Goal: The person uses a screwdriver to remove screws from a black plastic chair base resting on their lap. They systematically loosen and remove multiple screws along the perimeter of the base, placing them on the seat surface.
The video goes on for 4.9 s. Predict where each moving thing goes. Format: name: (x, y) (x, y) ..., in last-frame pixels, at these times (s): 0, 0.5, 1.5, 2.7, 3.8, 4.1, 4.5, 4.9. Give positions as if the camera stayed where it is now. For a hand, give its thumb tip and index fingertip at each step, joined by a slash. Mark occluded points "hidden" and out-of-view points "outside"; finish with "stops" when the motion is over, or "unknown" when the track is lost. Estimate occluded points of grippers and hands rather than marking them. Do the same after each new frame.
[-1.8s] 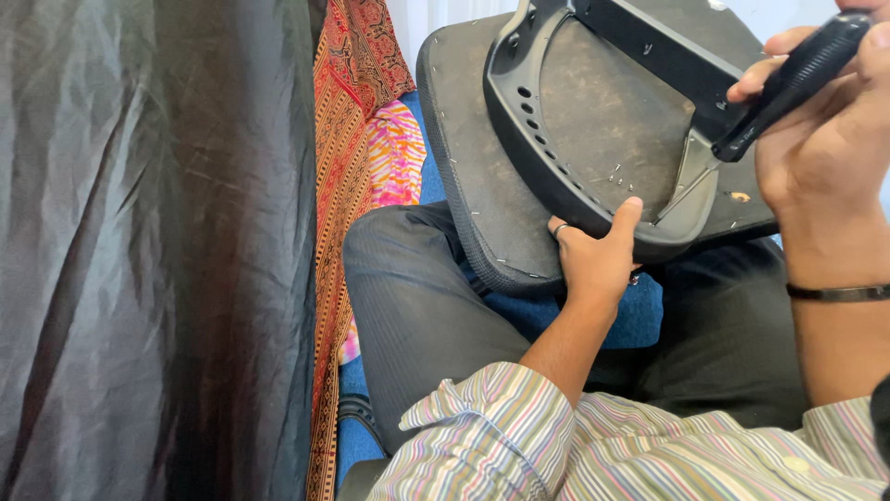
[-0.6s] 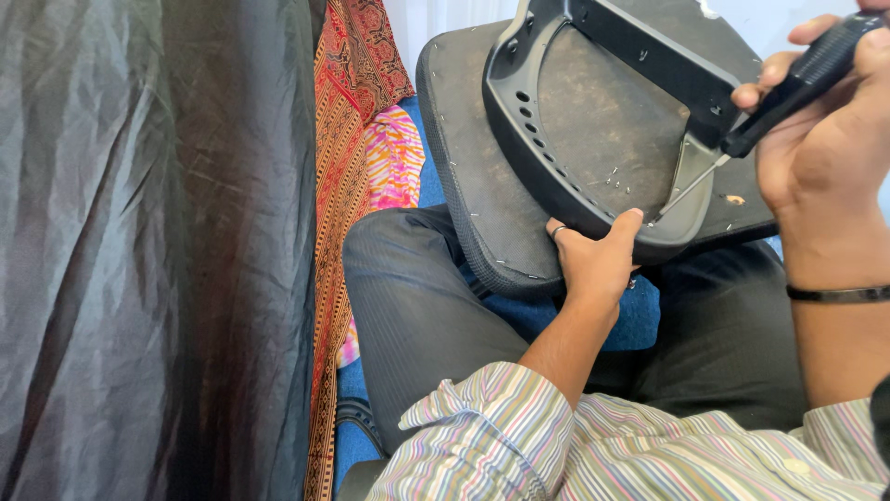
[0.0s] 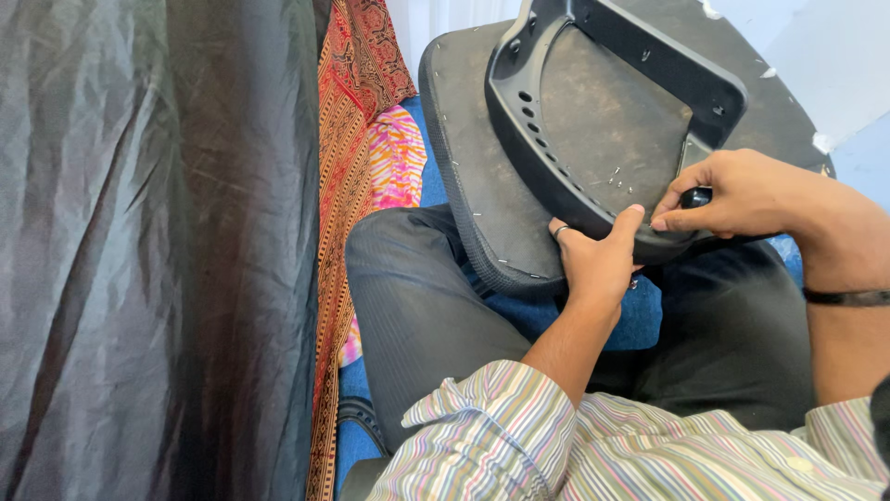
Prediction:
black-handled screwdriver: (698, 198) (683, 196) (666, 155) (713, 180) (717, 96) (711, 99) (715, 97) (708, 97)
black plastic loop frame with holes: (612, 120) (613, 120) (609, 120) (639, 111) (625, 112) stops
small metal screw: (654, 227) (648, 225) (638, 179) hidden hidden hidden hidden hidden
left hand: (638, 209)/(575, 207) (639, 207)/(579, 208) (635, 207)/(578, 203) (591, 163)/(583, 170) (613, 194)/(610, 221) stops
right hand: (654, 228)/(664, 220) (649, 222)/(662, 224) (647, 178)/(651, 169) (675, 234)/(667, 183) (744, 32)/(771, 9) (736, 39)/(758, 20) (739, 41)/(765, 18) (721, 45)/(756, 18)

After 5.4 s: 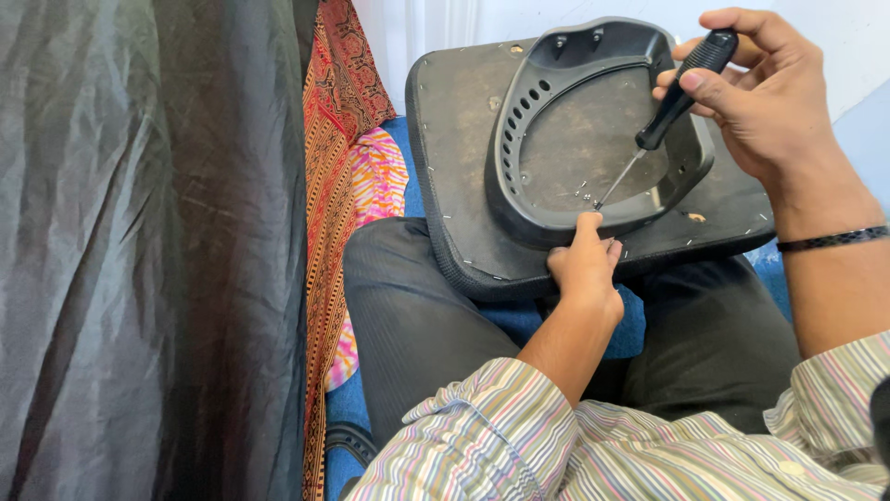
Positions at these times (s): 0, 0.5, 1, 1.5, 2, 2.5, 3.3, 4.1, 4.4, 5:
black-handled screwdriver: (667, 117) (665, 119) (664, 118) (667, 121) (667, 119) (670, 117) (677, 119) (668, 113) (666, 115) (727, 129)
right hand: (689, 73)/(706, 22) (709, 66)/(710, 32) (729, 46)/(714, 40) (734, 41)/(712, 40) (741, 39)/(725, 32) (744, 41)/(726, 31) (740, 59)/(732, 32) (692, 51)/(712, 7) (691, 54)/(711, 4) (745, 44)/(730, 67)

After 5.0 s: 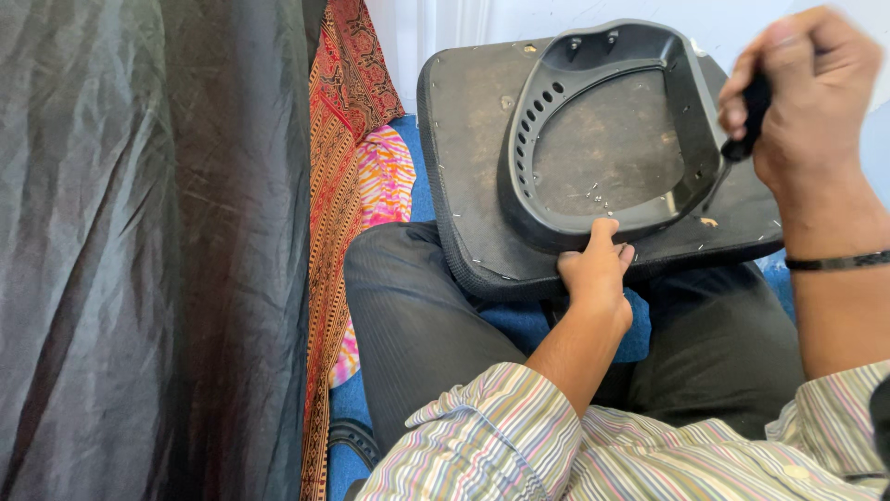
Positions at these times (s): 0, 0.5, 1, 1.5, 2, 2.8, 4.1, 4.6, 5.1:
black-handled screwdriver: (741, 135) (644, 192) (641, 190) (645, 173) (636, 164) (712, 160) (729, 144) (773, 81) (734, 102)
small metal screw: (610, 213) (613, 211) (613, 210) (614, 191) (608, 180) hidden hidden hidden hidden
left hand: (612, 221)/(598, 241) (614, 222)/(601, 239) (613, 218)/(601, 236) (614, 218)/(601, 237) (613, 220)/(599, 240) (590, 207)/(578, 224) (610, 206)/(571, 225) (620, 210)/(576, 224) (623, 210)/(593, 221)
right hand: (763, 51)/(747, 73) (618, 213)/(621, 212) (614, 211)/(623, 207) (617, 191)/(623, 194) (615, 178)/(617, 182) (686, 191)/(689, 187) (675, 180)/(698, 168) (845, 28)/(840, 15) (755, 56)/(780, 4)

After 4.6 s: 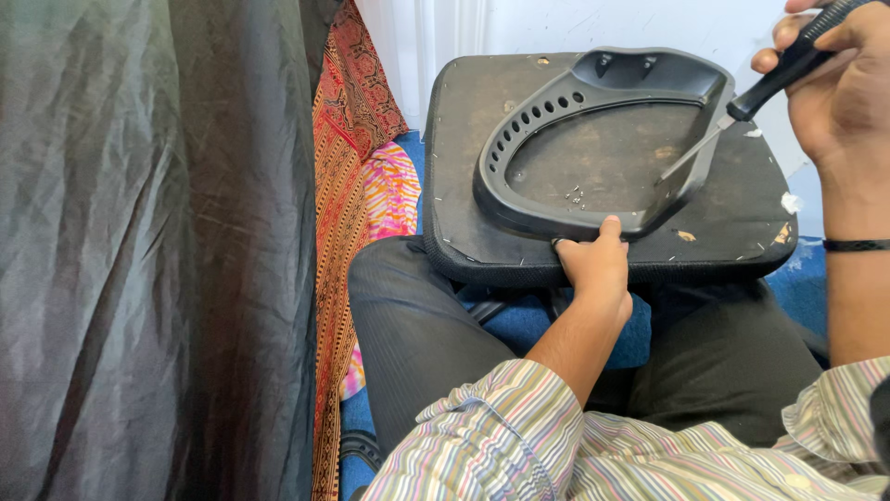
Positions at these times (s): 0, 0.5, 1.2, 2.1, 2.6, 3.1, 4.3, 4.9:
black-handled screwdriver: (759, 95) (722, 116) (700, 129) (693, 130) stops
left hand: (616, 221)/(574, 235) (619, 221)/(591, 232) (612, 219)/(604, 232) (599, 218)/(586, 233) (600, 219)/(591, 229) (620, 227)/(589, 234) (618, 221)/(596, 231) (621, 222)/(599, 230)
right hand: (826, 44)/(821, 32) (740, 72)/(761, 24) (713, 87)/(738, 44) (696, 103)/(719, 54) (726, 108)/(727, 56) (732, 84)/(735, 49) (740, 68)/(744, 55) (749, 62)/(744, 51)

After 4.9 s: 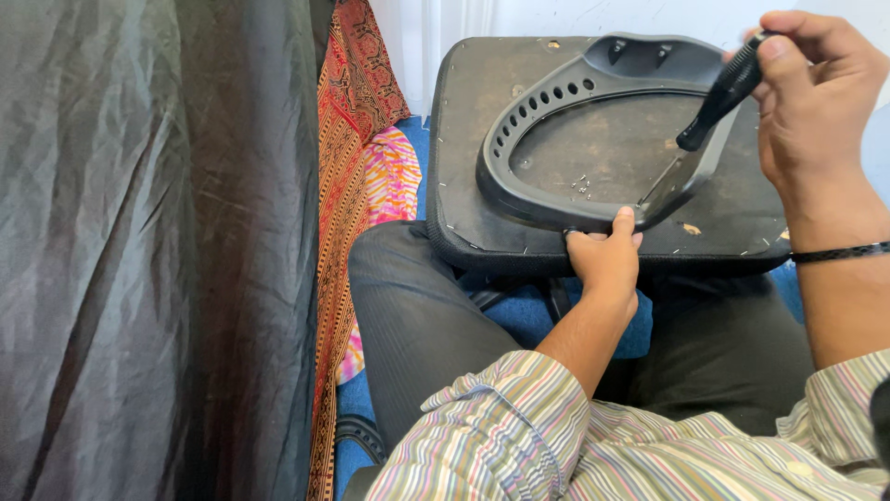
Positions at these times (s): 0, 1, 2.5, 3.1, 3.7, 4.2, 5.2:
black-handled screwdriver: (708, 120) (705, 117) (717, 121) (717, 128) (723, 131) (708, 120) (715, 121)
left hand: (628, 211)/(606, 220) (630, 218)/(595, 226) (636, 221)/(585, 228) (633, 219)/(580, 232) (633, 216)/(589, 219) (631, 219)/(585, 228) (604, 208)/(600, 224)
right hand: (773, 46)/(768, 33) (759, 56)/(762, 35) (737, 76)/(766, 33) (736, 77)/(791, 54) (734, 81)/(810, 54) (743, 60)/(758, 31) (778, 63)/(774, 43)

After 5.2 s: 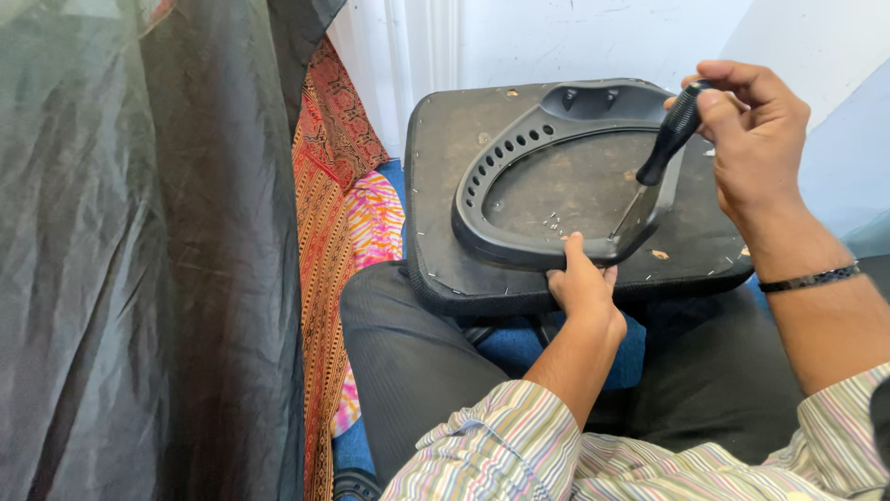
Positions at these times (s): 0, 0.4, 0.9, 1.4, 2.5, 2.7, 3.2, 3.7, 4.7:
left hand: (575, 235)/(575, 249) (582, 237)/(575, 242) (596, 243)/(576, 238) (601, 240)/(576, 236) (612, 242)/(580, 235) (608, 242)/(575, 236) (612, 240)/(577, 237) (606, 236)/(577, 242) (616, 240)/(580, 241)
right hand: (710, 100)/(703, 83) (686, 90)/(687, 74) (700, 109)/(702, 86) (697, 95)/(693, 77) (691, 100)/(694, 74) (665, 112)/(694, 80) (677, 109)/(693, 73) (679, 107)/(688, 80) (693, 113)/(690, 76)

